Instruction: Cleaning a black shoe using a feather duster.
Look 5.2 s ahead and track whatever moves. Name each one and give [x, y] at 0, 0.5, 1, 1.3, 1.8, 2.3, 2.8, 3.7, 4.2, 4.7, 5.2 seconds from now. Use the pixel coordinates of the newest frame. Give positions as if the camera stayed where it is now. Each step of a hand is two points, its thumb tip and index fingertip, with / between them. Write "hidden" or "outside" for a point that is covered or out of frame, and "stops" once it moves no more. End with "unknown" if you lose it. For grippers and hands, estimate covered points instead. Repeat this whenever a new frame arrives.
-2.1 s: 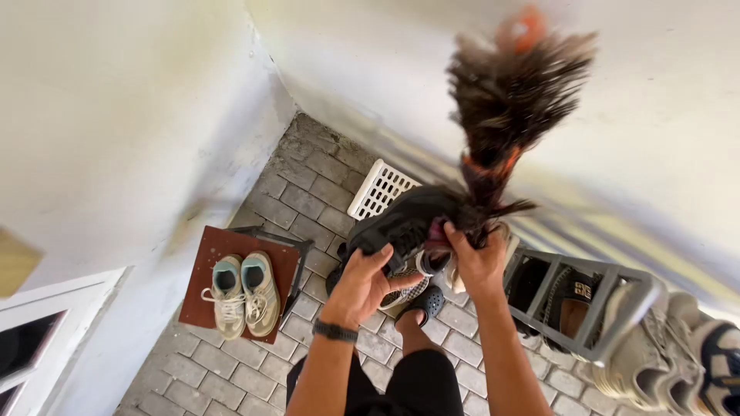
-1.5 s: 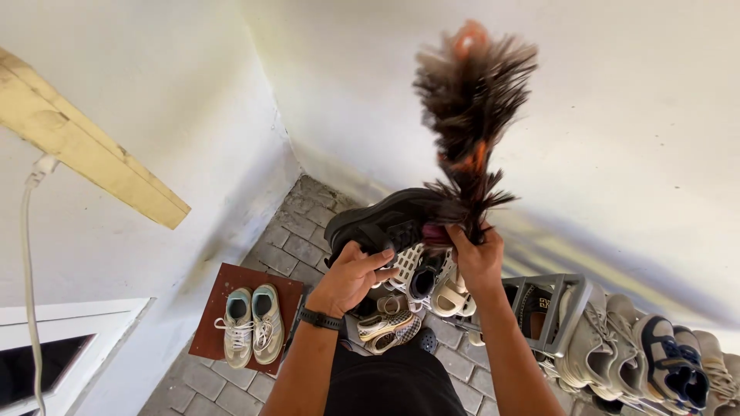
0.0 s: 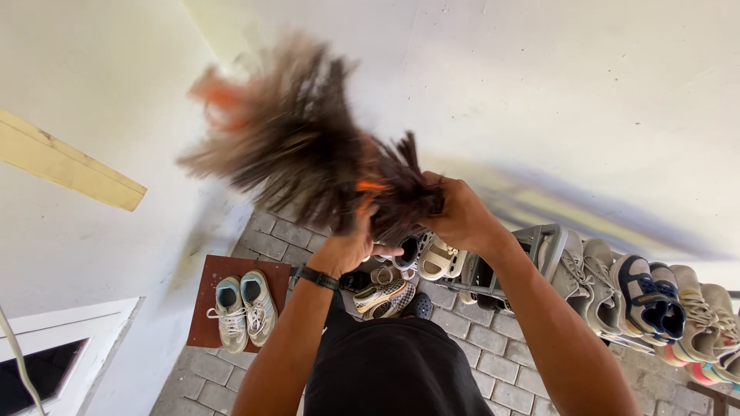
black sneaker: hidden [373, 206] [407, 205] [389, 208] [404, 212] [362, 232] [370, 237] [415, 202] [393, 209] [392, 222] [394, 247]
brown and orange feather duster: [330, 162] [430, 144] [496, 111] [454, 116] [461, 110] [418, 195] [404, 195] hidden hidden [417, 190] [417, 190]
left hand: [375, 203]/[375, 196] [379, 202]/[386, 204] [408, 227]/[418, 212] [411, 233]/[418, 222] [400, 243]/[401, 224] [376, 259]/[359, 242] [384, 262]/[369, 250] [403, 228]/[390, 236] [400, 248]/[407, 243] [409, 259]/[409, 241] [413, 260]/[407, 259]
right hand: [410, 217]/[404, 196] [441, 229]/[438, 223] [447, 225]/[444, 200] [431, 235]/[436, 223] [480, 194]/[484, 181] [454, 232]/[457, 218] [436, 226]/[438, 203] [431, 258]/[431, 245] [406, 237]/[409, 224] [405, 247]/[400, 231] [438, 248]/[416, 237]

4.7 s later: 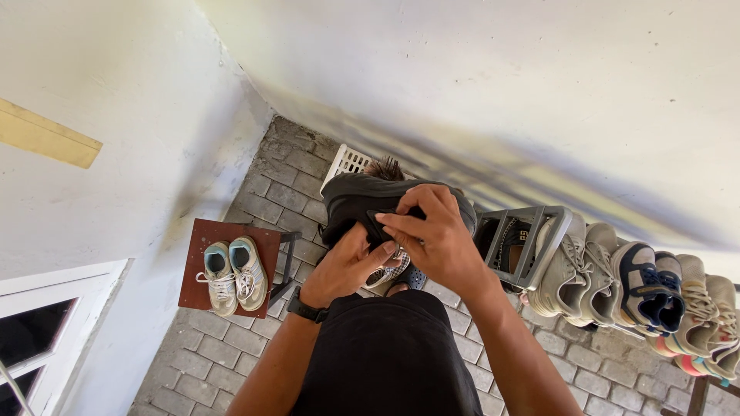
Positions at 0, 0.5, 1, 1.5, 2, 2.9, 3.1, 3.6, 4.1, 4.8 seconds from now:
black sneaker: [376, 206] [381, 231] [354, 248] [340, 270] [339, 206] [381, 198] [326, 201] [332, 202] [351, 166] [344, 205]
brown and orange feather duster: [387, 170] [387, 170] [401, 176] [394, 175] [408, 171] [338, 208] [426, 198] [425, 178] [446, 131] [355, 194]
left hand: [393, 247]/[395, 227] [400, 247]/[395, 244] [329, 256]/[348, 262] [349, 280]/[347, 285] [333, 221]/[332, 240] [351, 236]/[342, 235] [340, 226]/[325, 241] [349, 224]/[353, 238] [372, 198]/[371, 211] [373, 221]/[373, 225]
right hand: [388, 234]/[382, 217] [427, 235]/[403, 222] [438, 215]/[441, 202] [427, 216]/[429, 202] [440, 230]/[437, 239] [420, 244]/[419, 238] [462, 240]/[464, 236] [455, 237]/[452, 235] [473, 207]/[473, 206] [443, 226]/[439, 223]

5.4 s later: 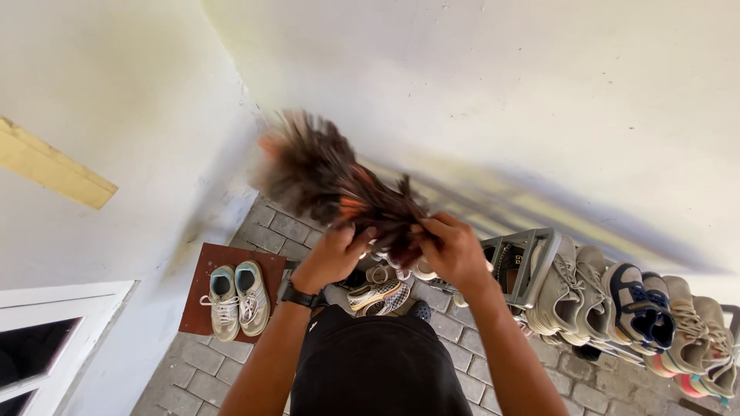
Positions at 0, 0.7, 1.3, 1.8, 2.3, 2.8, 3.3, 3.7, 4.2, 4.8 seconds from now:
black sneaker: [361, 195] [373, 179] [387, 178] [335, 190] [338, 211] [348, 197] [376, 187] [385, 192] [362, 199] [389, 196]
brown and orange feather duster: [341, 188] [331, 186] [338, 184] [374, 178] [438, 188] [415, 165] [364, 213] [357, 203] [445, 158] [383, 202]
left hand: [364, 235]/[361, 241] [376, 240]/[374, 238] [358, 220]/[350, 221] [344, 198]/[344, 208] [338, 224]/[327, 254] [347, 209]/[360, 219] [352, 213]/[358, 214] [358, 217]/[364, 221] [370, 216]/[363, 232] [372, 213]/[374, 214]
right hand: [424, 235]/[422, 230] [416, 234]/[412, 223] [408, 233]/[404, 227] [420, 238]/[416, 234] [491, 237]/[491, 232] [438, 229]/[432, 233] [435, 247]/[430, 251] [424, 238]/[421, 238] [454, 234]/[449, 238] [445, 241]/[446, 242]

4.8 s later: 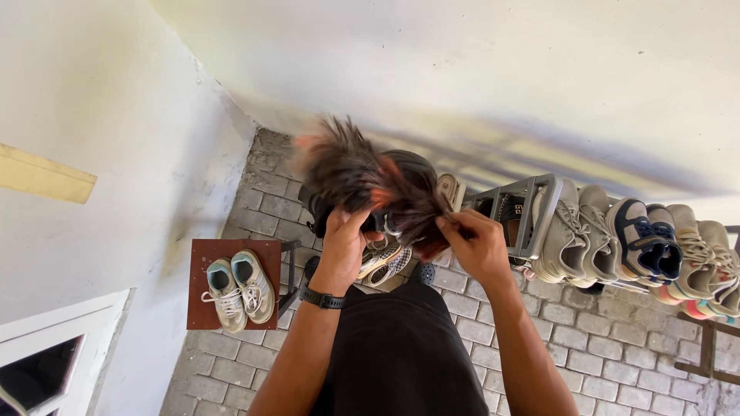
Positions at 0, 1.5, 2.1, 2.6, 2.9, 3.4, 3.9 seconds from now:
black sneaker: [382, 179] [358, 186] [327, 194] [350, 161] [309, 185] [322, 187] [332, 198]
brown and orange feather duster: [376, 185] [345, 201] [397, 143] [356, 187] [380, 151] [357, 198] [411, 142]
left hand: [366, 200]/[368, 200] [351, 225]/[356, 225] [350, 219]/[358, 225] [318, 206]/[337, 222] [312, 204]/[327, 226] [300, 216]/[331, 215] [303, 219]/[333, 230]
right hand: [445, 217]/[446, 218] [426, 221]/[427, 218] [457, 207]/[461, 203] [449, 227]/[454, 222] [451, 222]/[455, 217] [435, 239]/[434, 233] [450, 223]/[448, 225]

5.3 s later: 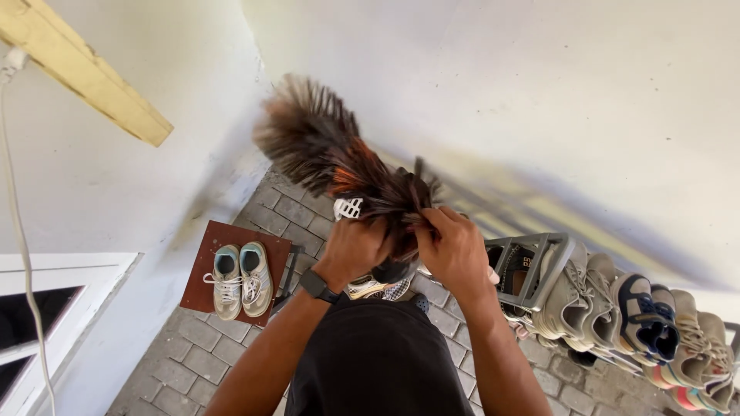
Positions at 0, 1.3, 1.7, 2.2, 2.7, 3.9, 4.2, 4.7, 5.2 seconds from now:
black sneaker: [387, 237] [377, 169] [382, 172] [360, 180] [365, 189] [357, 182] [383, 192] [394, 209] [380, 210]
brown and orange feather duster: [345, 165] [442, 139] [385, 170] [430, 160] [420, 210] [424, 189] [456, 169] [445, 166] [435, 177]
left hand: [397, 231]/[386, 225] [386, 195]/[369, 204] [357, 185]/[359, 206] [360, 193]/[363, 219] [391, 207]/[382, 222] [386, 210]/[382, 188] [368, 215]/[384, 196] [389, 239]/[394, 199] [382, 249]/[379, 215]
right hand: [423, 224]/[425, 217] [456, 224]/[455, 240] [465, 229]/[461, 235] [460, 233]/[460, 229] [428, 282]/[411, 285] [494, 245]/[489, 249] [500, 242]/[493, 244] [504, 240]/[500, 242] [500, 255]/[498, 256]

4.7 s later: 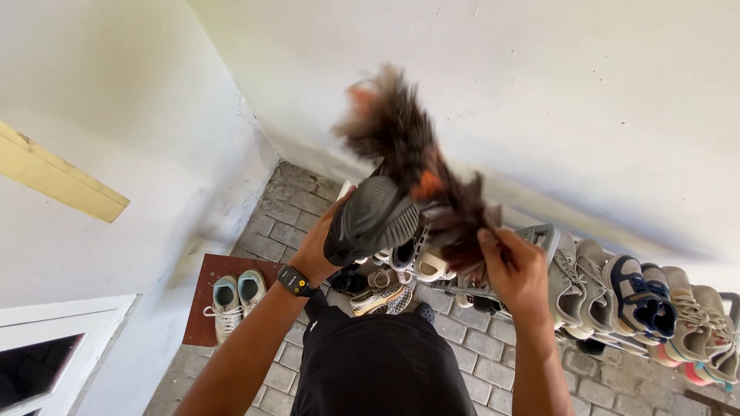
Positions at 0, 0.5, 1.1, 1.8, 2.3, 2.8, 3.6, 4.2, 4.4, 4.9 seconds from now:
black sneaker: [375, 217] [363, 220] [371, 226] [342, 200] [333, 203] [369, 185] [320, 161] [328, 142] [333, 150] [374, 174]
brown and orange feather duster: [419, 171] [409, 183] [440, 172] [430, 178] [405, 185] [345, 211] [427, 156] [448, 156] [472, 171] [393, 205]
left hand: [372, 247]/[373, 208] [369, 257]/[362, 225] [368, 265]/[366, 242] [367, 235]/[362, 232] [364, 231]/[356, 244] [340, 220]/[347, 210] [329, 194]/[341, 191] [328, 175]/[335, 193] [329, 182]/[340, 190] [368, 209]/[369, 204]
right hand: [481, 238]/[479, 240] [479, 252]/[478, 254] [502, 242]/[506, 242] [464, 254]/[462, 260] [440, 259]/[439, 265] [425, 258]/[423, 258] [466, 235]/[467, 236] [452, 248]/[454, 247] [472, 269]/[471, 272] [470, 251]/[472, 251]

